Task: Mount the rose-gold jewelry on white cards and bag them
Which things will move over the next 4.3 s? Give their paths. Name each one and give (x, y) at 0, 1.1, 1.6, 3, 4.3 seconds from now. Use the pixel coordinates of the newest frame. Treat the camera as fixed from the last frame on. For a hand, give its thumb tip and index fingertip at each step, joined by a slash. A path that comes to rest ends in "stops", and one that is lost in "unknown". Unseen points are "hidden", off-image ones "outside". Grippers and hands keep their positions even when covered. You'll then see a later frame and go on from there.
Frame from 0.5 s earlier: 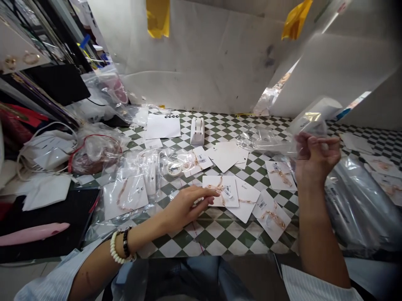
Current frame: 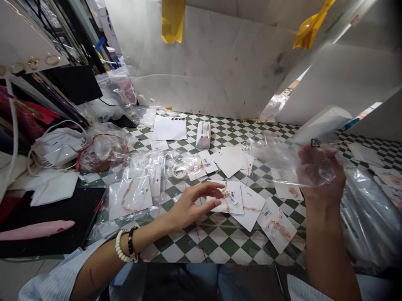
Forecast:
white card with rose-gold jewelry: (226, 197) (226, 197) (226, 197) (226, 197) (262, 145)
clear plastic bag: (292, 161) (229, 183) (213, 195) (184, 250) (156, 250)
left hand: (221, 201)/(226, 186) (198, 173)/(202, 167) (189, 173)/(225, 177) (175, 208)/(171, 218) (171, 200)/(171, 207)
right hand: (321, 150)/(315, 154) (258, 204)/(302, 190) (221, 186)/(228, 171) (218, 207)/(212, 208) (257, 168)/(267, 155)

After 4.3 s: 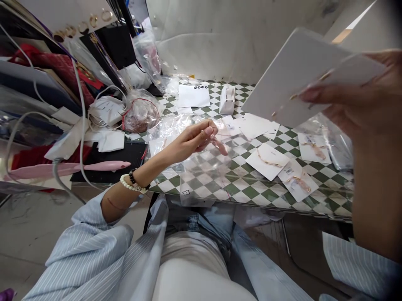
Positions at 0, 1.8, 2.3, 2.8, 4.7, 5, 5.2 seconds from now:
white card with rose-gold jewelry: (308, 77) (234, 146) (234, 171) (234, 196) hidden (264, 211) (260, 207)
clear plastic bag: (204, 167) (222, 162) (230, 168) (237, 174) hidden (271, 175) (264, 181)
left hand: (218, 126)/(213, 141) (240, 103)/(235, 117) (310, 213)/(260, 122) (235, 167)/(250, 159) unknown
right hand: (301, 94)/(314, 81) (252, 139)/(244, 144) unknown

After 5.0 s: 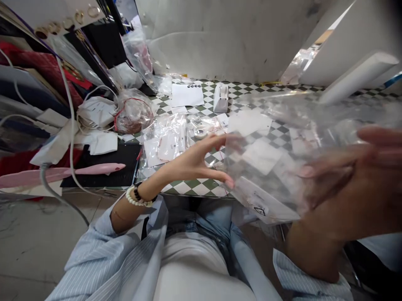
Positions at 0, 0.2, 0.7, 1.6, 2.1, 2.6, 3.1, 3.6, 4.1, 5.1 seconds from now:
white card with rose-gold jewelry: (263, 202) (258, 200) (250, 184) (248, 176) (250, 174) (248, 176) (246, 175) (246, 176) (245, 175) (252, 171)
clear plastic bag: (267, 167) (260, 175) (251, 161) (248, 160) (249, 170) (247, 172) (245, 172) (245, 173) (245, 172) (253, 168)
left hand: (236, 187)/(252, 147) (246, 164)/(245, 166) (244, 120)/(242, 122) (245, 129)/(253, 94) (239, 150)/(243, 153) (220, 176)/(231, 185) (218, 176)/(225, 185) (217, 177)/(225, 190) (218, 177)/(228, 188) (260, 221)/(300, 214)
right hand: (385, 138)/(334, 130) (307, 126)/(295, 127) (267, 128)/(264, 128) (272, 128)/(265, 122) (275, 168)/(269, 161) (264, 187)/(251, 184) (262, 188)/(249, 186) (260, 191)/(248, 188) (262, 189)/(248, 187) (261, 220)/(262, 238)

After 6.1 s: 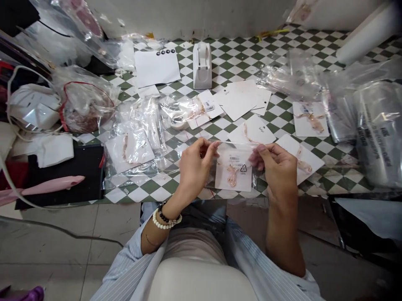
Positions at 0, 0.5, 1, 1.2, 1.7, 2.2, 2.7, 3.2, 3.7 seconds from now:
white card with rose-gold jewelry: (234, 170) (234, 168) (232, 170) (233, 187) (224, 161) (214, 158) (225, 149) (239, 143) (239, 143)
clear plastic bag: (234, 167) (234, 166) (232, 168) (233, 186) (224, 159) (214, 157) (225, 148) (238, 142) (238, 142)
white card with rose-gold jewelry: (252, 134) (252, 134) (252, 134) (252, 134) (252, 134) (249, 134) (338, 126) (257, 160) (234, 199)
left hand: (219, 141)/(214, 154) (233, 168)/(234, 145) (240, 193)/(244, 161) (225, 196)/(244, 180) (203, 161)/(205, 152) (192, 162)/(187, 164) (210, 154)/(202, 154) (250, 169)/(244, 154) (227, 210)/(240, 206)
right hand: (256, 142)/(253, 152) (235, 162)/(237, 139) (251, 163)/(248, 149) (288, 164)/(279, 157) (243, 168)/(245, 165) (240, 148)/(251, 126) (341, 135)/(333, 124) (269, 166)/(272, 156) (316, 119)/(313, 113)

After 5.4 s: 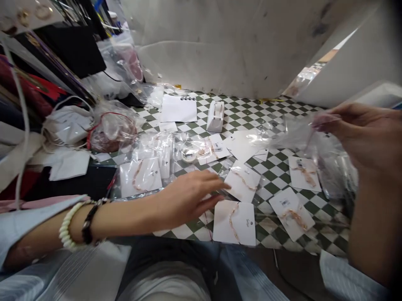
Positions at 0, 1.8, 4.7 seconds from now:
white card with rose-gold jewelry: (234, 222) (234, 222) (237, 193)
clear plastic bag: (292, 135) (316, 211) (193, 221)
left hand: (225, 195)/(235, 192) (328, 215)/(316, 204) (212, 196)/(192, 178)

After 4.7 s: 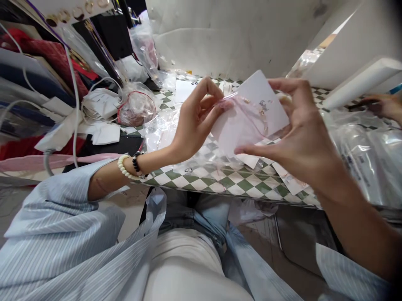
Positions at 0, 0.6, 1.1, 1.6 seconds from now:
white card with rose-gold jewelry: (250, 115) (258, 133) (246, 143) (235, 152)
clear plastic bag: (220, 138) (244, 145) (242, 130) (240, 115)
left hand: (236, 106)/(219, 108) (248, 99)/(244, 108) (268, 38)/(248, 10) (226, 130)/(238, 124)
right hand: (241, 154)/(269, 86) (280, 121)/(276, 118) unknown

